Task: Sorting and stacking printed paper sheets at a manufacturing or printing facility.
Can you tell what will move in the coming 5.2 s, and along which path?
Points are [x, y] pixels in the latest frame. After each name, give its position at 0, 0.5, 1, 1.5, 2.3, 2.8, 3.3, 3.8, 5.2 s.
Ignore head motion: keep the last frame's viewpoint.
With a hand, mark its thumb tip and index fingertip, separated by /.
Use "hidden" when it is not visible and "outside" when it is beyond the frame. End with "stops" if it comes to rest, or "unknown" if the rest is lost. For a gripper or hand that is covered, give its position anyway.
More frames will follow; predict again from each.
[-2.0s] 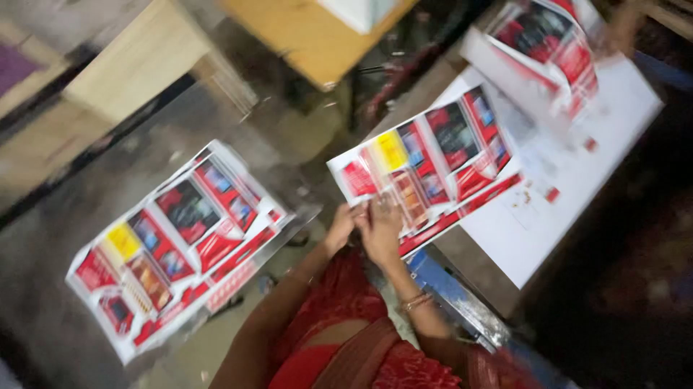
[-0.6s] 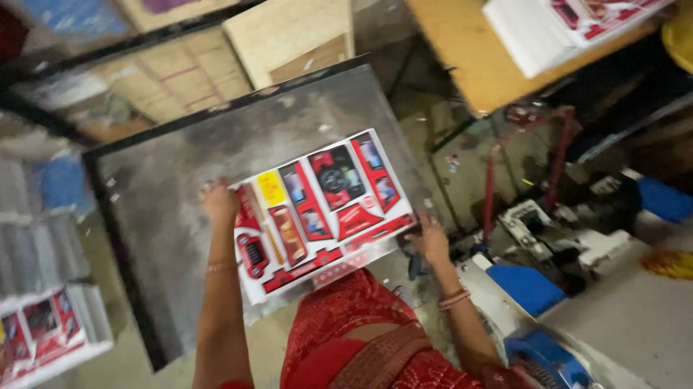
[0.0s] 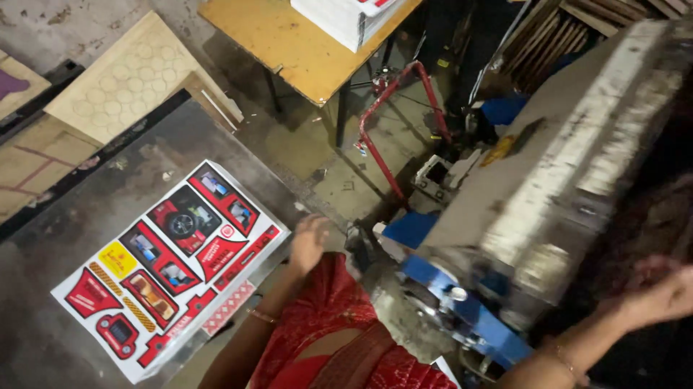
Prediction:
red car sticker sheet: hidden [396, 185] [170, 271] [185, 264] [178, 252] [178, 252] [178, 252] [178, 252] hidden
red car sticker sheet: hidden [489, 102] [489, 102] hidden hidden [516, 161] [402, 207] [358, 225] [201, 258]
red car sticker sheet: hidden hidden hidden hidden hidden [450, 27] [450, 27] hidden [545, 164]
left hand: [325, 232]/[323, 218] [342, 217]/[347, 219] [96, 311]/[95, 315] [93, 273]/[95, 267] [337, 224]/[337, 209] [390, 224]/[393, 218] [329, 214]/[302, 199] [269, 202]/[270, 197] [378, 234]/[379, 229]
right hand: [687, 273]/[663, 270] [334, 247]/[347, 219] [232, 281]/[227, 264] [278, 248]/[279, 214] [555, 264]/[544, 266] [431, 198]/[465, 184] [352, 208]/[369, 186] [445, 277]/[442, 280] [463, 201]/[485, 198]

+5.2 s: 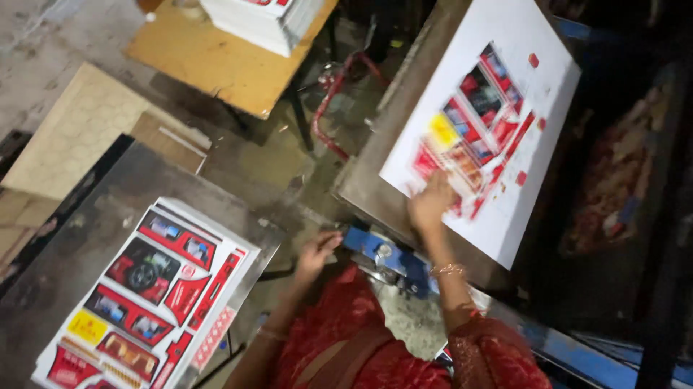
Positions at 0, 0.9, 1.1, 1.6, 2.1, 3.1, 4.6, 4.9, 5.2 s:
red car sticker sheet: [474, 132] [109, 314] [124, 310] [150, 294] [170, 263] hidden hidden hidden hidden
red car sticker sheet: hidden hidden hidden hidden hidden [142, 303] [123, 275] stops
red car sticker sheet: hidden hidden hidden hidden hidden [408, 138] hidden [500, 110] [330, 177]
left hand: [332, 236]/[335, 229] [48, 356]/[25, 366] [63, 330]/[58, 326] [88, 301]/[72, 302] [255, 235]/[249, 221] [72, 341]/[64, 340] [337, 301]/[344, 298] [324, 241]/[330, 238] [297, 213]/[304, 213]
right hand: [411, 184]/[434, 176] [214, 294]/[204, 253] [239, 281]/[227, 237] [273, 262]/[273, 248] [552, 232]/[528, 238] [216, 286]/[211, 271] unknown

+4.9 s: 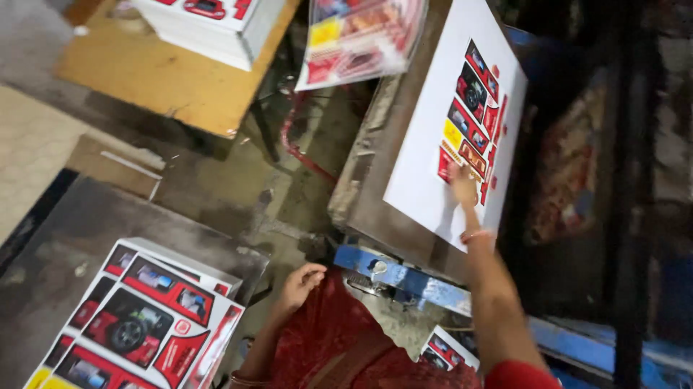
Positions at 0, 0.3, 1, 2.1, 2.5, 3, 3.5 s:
red car sticker sheet: [471, 124] [318, 209] outside [146, 349] [146, 349] [146, 349] hidden
red car sticker sheet: [357, 38] [357, 38] hidden hidden [478, 138] [214, 256] [107, 358]
left hand: [320, 275]/[324, 270] [286, 248]/[293, 246] outside unknown
right hand: [459, 162]/[460, 161] [280, 287]/[290, 252] [202, 368]/[170, 324] [555, 230]/[566, 218] [437, 183]/[457, 176] [236, 308]/[231, 286] [189, 354]/[180, 336]

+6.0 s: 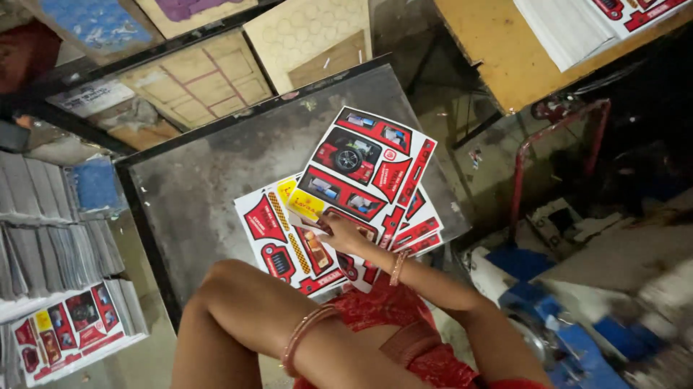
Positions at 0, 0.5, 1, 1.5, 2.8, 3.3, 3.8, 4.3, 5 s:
red car sticker sheet: [357, 189] [387, 188] [589, 238] [589, 238] hidden hidden hidden hidden hidden
red car sticker sheet: hidden hidden hidden outside [329, 220] [333, 197] [318, 201] [318, 201] hidden
red car sticker sheet: hidden hidden hidden hidden hidden hidden outside [539, 213] [343, 220]
right hand: [318, 238]/[318, 214] [401, 232]/[403, 208] outside [647, 276]/outside [431, 244]/[454, 200] [536, 270]/[536, 269] outside [490, 269]/[499, 242] [433, 242]/[443, 207]

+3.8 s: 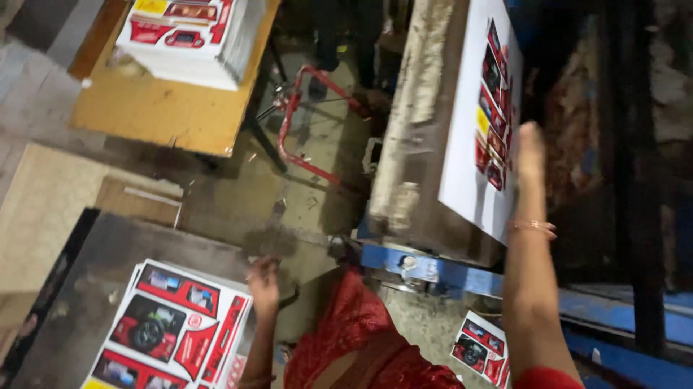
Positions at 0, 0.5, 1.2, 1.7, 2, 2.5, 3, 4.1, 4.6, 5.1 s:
red car sticker sheet: [495, 106] [282, 217] [169, 351] [158, 360] [173, 317] [173, 317] [173, 317] hidden hidden hidden
red car sticker sheet: hidden [369, 118] hidden hidden hidden [499, 90] [240, 215] [138, 363] [178, 322] [178, 322]
red car sticker sheet: hidden hidden hidden hidden hidden hidden [376, 107] hidden hidden [429, 107]
left hand: [273, 266]/[270, 258] [232, 266]/[228, 263] outside outside [224, 282]/[216, 276] [296, 252]/[298, 243] [220, 274]/[210, 274] [97, 371]/[78, 372] [257, 251]/[253, 240] [304, 244]/[304, 234]
right hand: [528, 128]/[528, 126] [261, 304]/[253, 277] [254, 295]/[233, 266] [264, 291]/[255, 270] [355, 262]/[353, 263] [508, 119]/[498, 126] [266, 290]/[261, 270] [267, 295]/[262, 276] [482, 224]/[473, 226] [384, 174]/[407, 152]

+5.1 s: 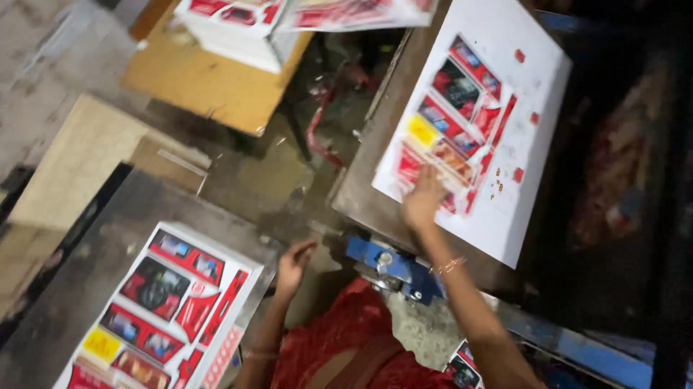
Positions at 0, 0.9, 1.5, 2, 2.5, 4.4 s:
red car sticker sheet: [453, 128] outside [119, 347] [165, 300] [165, 300] hidden
red car sticker sheet: [363, 13] hidden hidden hidden [415, 145] [165, 295]
left hand: [308, 245]/[310, 235] outside [123, 322]/[107, 320] [297, 245]/[291, 234] [335, 241]/[340, 238] [160, 315]/[148, 313]
right hand: [400, 185]/[426, 165] [246, 328]/[221, 285] [284, 291]/[282, 272] [577, 223]/[569, 221] [366, 226]/[377, 199] [609, 235]/[607, 241]

